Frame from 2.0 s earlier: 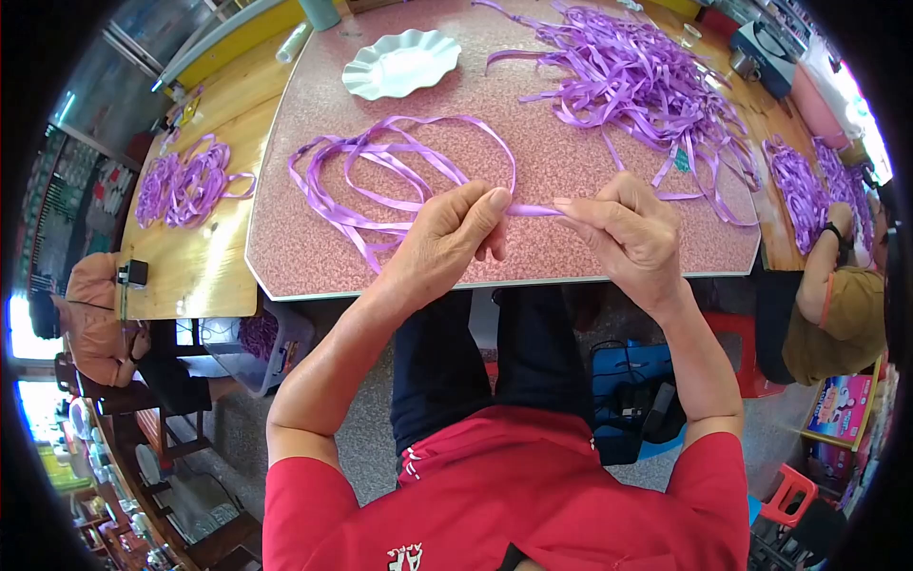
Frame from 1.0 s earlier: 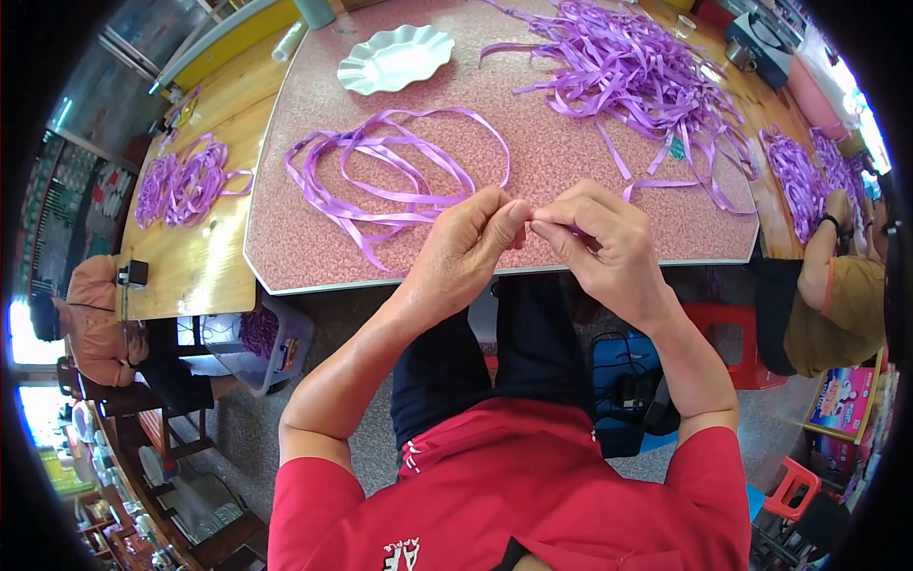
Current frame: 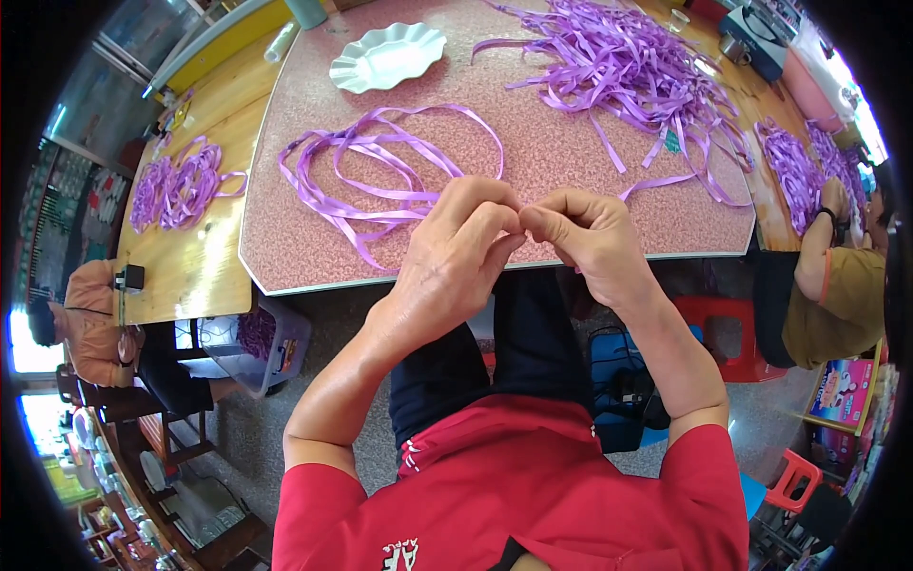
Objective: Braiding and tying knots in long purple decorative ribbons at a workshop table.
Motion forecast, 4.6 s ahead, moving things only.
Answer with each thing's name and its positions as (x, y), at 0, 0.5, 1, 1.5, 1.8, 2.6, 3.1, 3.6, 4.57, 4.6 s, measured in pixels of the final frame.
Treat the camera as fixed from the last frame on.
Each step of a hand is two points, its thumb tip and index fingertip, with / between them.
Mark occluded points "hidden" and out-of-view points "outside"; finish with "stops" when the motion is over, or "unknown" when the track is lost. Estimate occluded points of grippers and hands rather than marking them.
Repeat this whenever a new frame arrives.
purple satin ribbon: (525, 218) (519, 220) (511, 215) (522, 213) (527, 215) (524, 209) (536, 211) (524, 201) (539, 201) (539, 201)
left hand: (517, 236)/(516, 223) (496, 194)/(509, 206) (507, 221)/(502, 213) (517, 225)/(506, 213) (499, 221)/(516, 204) (515, 216)/(511, 209) (509, 209)/(514, 189) (507, 207)/(505, 195) (527, 217)/(522, 200) (527, 218)/(522, 200)
right hand: (531, 210)/(523, 217) (531, 220)/(530, 210) (534, 226)/(528, 215) (541, 209)/(528, 216) (547, 206)/(532, 219) (539, 210)/(532, 207) (547, 192)/(537, 207) (535, 202)/(522, 200) (549, 199)/(542, 202) (549, 199)/(541, 201)

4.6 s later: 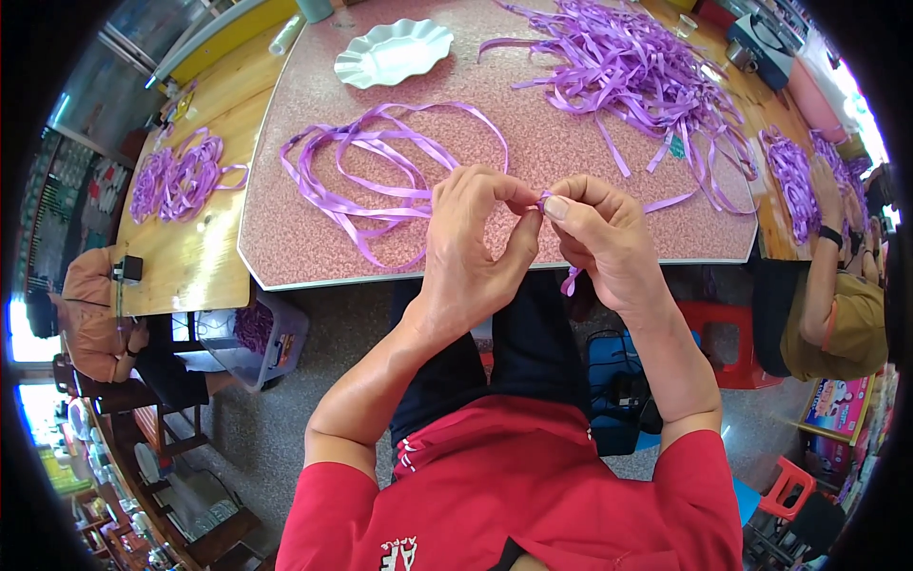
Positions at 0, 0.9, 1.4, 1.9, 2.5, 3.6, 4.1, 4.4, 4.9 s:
purple satin ribbon: (545, 203) (538, 203) (536, 205) (554, 217) (547, 218) (549, 223) (547, 226) (550, 227) (587, 208)
left hand: (532, 219)/(528, 201) (517, 214)/(518, 196) (515, 215)/(516, 202) (520, 219)/(519, 209) (530, 223)/(518, 213) (537, 223)/(535, 220) (539, 226)/(536, 224) (539, 226)/(535, 222) (543, 249)/(555, 223)
right hand: (555, 200)/(547, 203) (547, 202)/(541, 203) (545, 211)/(543, 207) (551, 222)/(547, 206) (557, 231)/(549, 219) (560, 232)/(554, 219) (554, 230)/(560, 227) (563, 234)/(563, 235) (569, 242)/(576, 242)

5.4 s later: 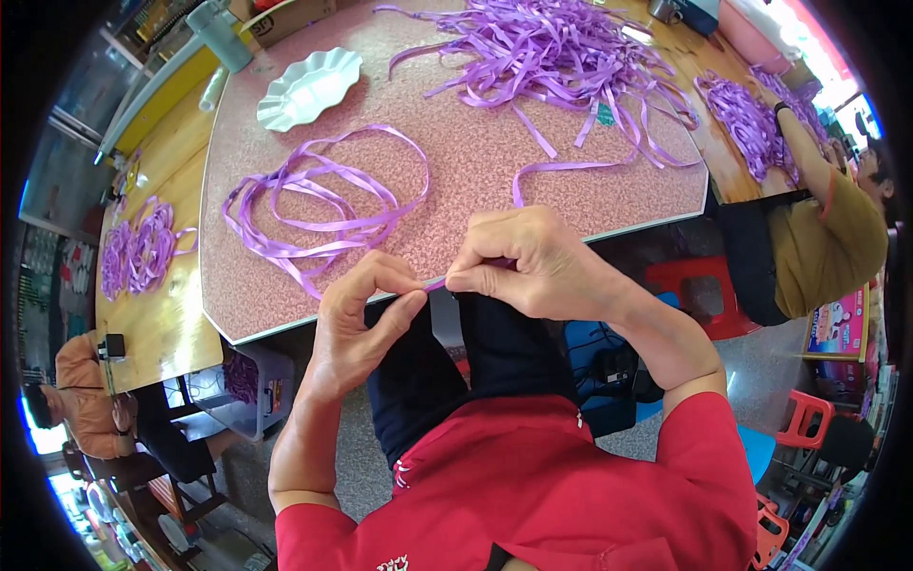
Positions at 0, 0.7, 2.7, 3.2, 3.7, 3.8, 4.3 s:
purple satin ribbon: (514, 207) (505, 198) (430, 188) (480, 180) (506, 203) (499, 207) (505, 165)
left hand: (421, 299)/(413, 297) (448, 272)/(448, 271) (191, 266)/(197, 263) (578, 322)/(578, 243) (585, 197)/(633, 182) (534, 176)/(595, 160) (260, 168)/(303, 138)
right hand: (459, 283)/(464, 277) (470, 271)/(477, 266) (667, 163)/(661, 166) (666, 187)/(646, 165) (611, 248)/(616, 210) (651, 234)/(648, 198) (757, 222)/(750, 209)

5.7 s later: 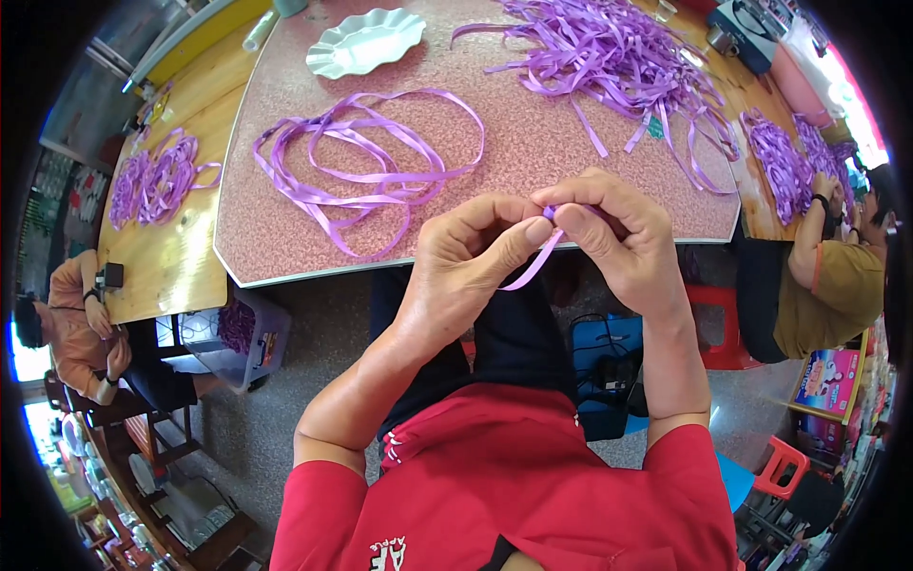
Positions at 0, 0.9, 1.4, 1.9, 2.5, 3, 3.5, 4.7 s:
purple satin ribbon: (545, 240) (549, 243) (552, 236) (558, 228) (556, 233) (551, 230) (563, 225) (561, 231)
left hand: (539, 228)/(544, 220) (547, 233)/(554, 218) (547, 226)/(549, 214) (545, 241)/(544, 224) (544, 241)/(543, 227) (545, 236)/(540, 222) (556, 233)/(555, 220) (567, 243)/(558, 216)
right hand: (564, 212)/(551, 195) (576, 234)/(569, 214) (573, 222)/(566, 201) (572, 226)/(567, 206) (569, 240)/(565, 225) (567, 234)/(564, 218) (574, 235)/(576, 207) (579, 231)/(577, 216)

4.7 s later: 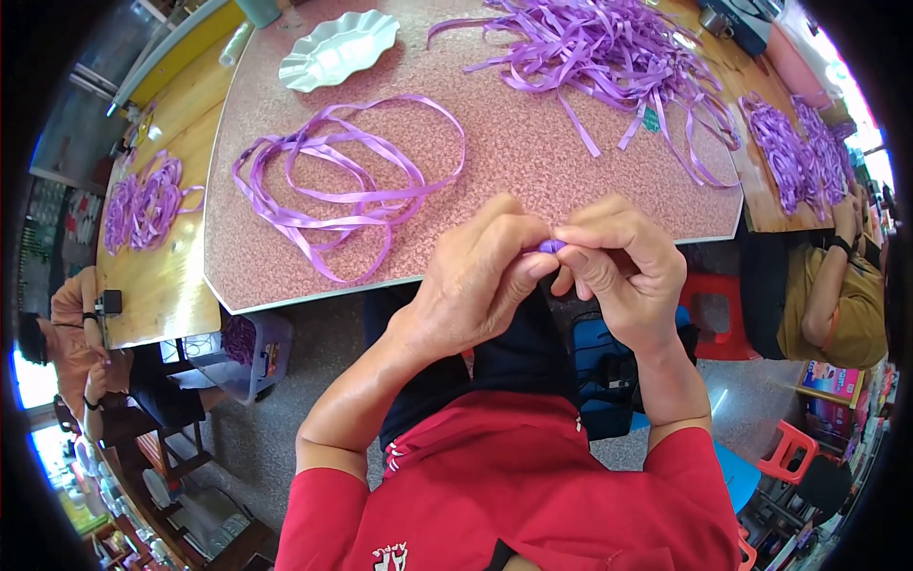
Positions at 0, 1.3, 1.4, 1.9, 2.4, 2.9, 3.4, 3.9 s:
purple satin ribbon: (549, 247) (361, 162) (371, 161) hidden hidden hidden hidden hidden
purple satin ribbon: hidden (587, 93) (584, 85) (556, 133) (570, 135) (531, 144) (562, 129) (571, 185)
left hand: (555, 264)/(544, 235) (290, 154)/(261, 126) (330, 166)/(306, 129) (534, 223)/(539, 201) (539, 225)/(536, 240) (464, 141)/(454, 155) (384, 59)/(364, 48) (521, 189)/(531, 197)
right hand: (567, 252)/(563, 236) (600, 98)/(599, 87) (589, 97)/(586, 84) (557, 174)/(545, 148) (547, 219)/(529, 186) (507, 157)/(502, 144) (557, 139)/(557, 131) (583, 191)/(582, 176)

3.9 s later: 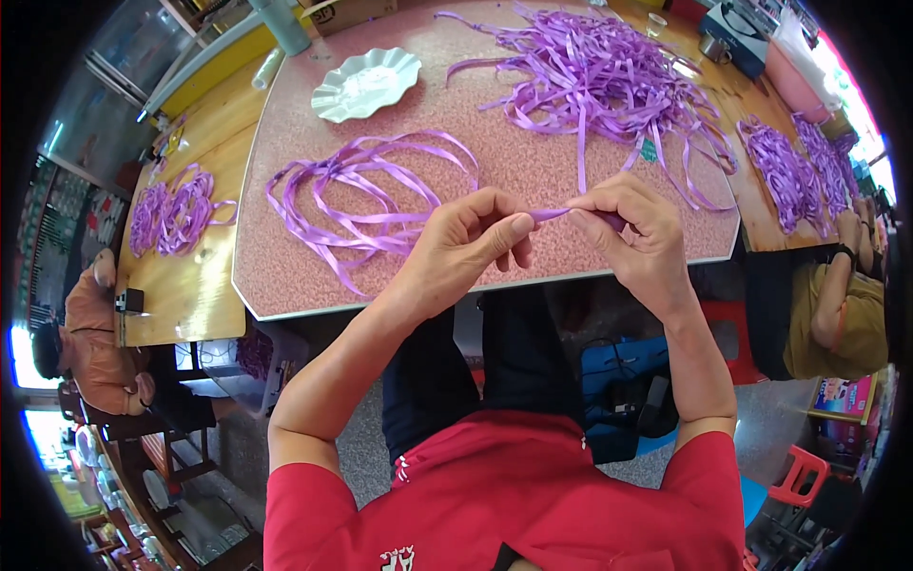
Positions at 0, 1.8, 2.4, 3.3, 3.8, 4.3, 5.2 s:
purple satin ribbon: (568, 211) (575, 223) (556, 229) (556, 227) (554, 233) (551, 239) (546, 237)
left hand: (525, 215)/(534, 223) (507, 258)/(503, 250) (517, 256)/(523, 250) (516, 259)/(512, 248) (533, 275)/(532, 261) (509, 229)/(518, 234) (521, 242)/(520, 238)
right hand: (579, 217)/(577, 203) (559, 242)/(556, 235) (549, 243)/(541, 247) (563, 234)/(550, 234) (549, 247)/(538, 252) (549, 254)/(546, 242) (541, 247)/(542, 238)

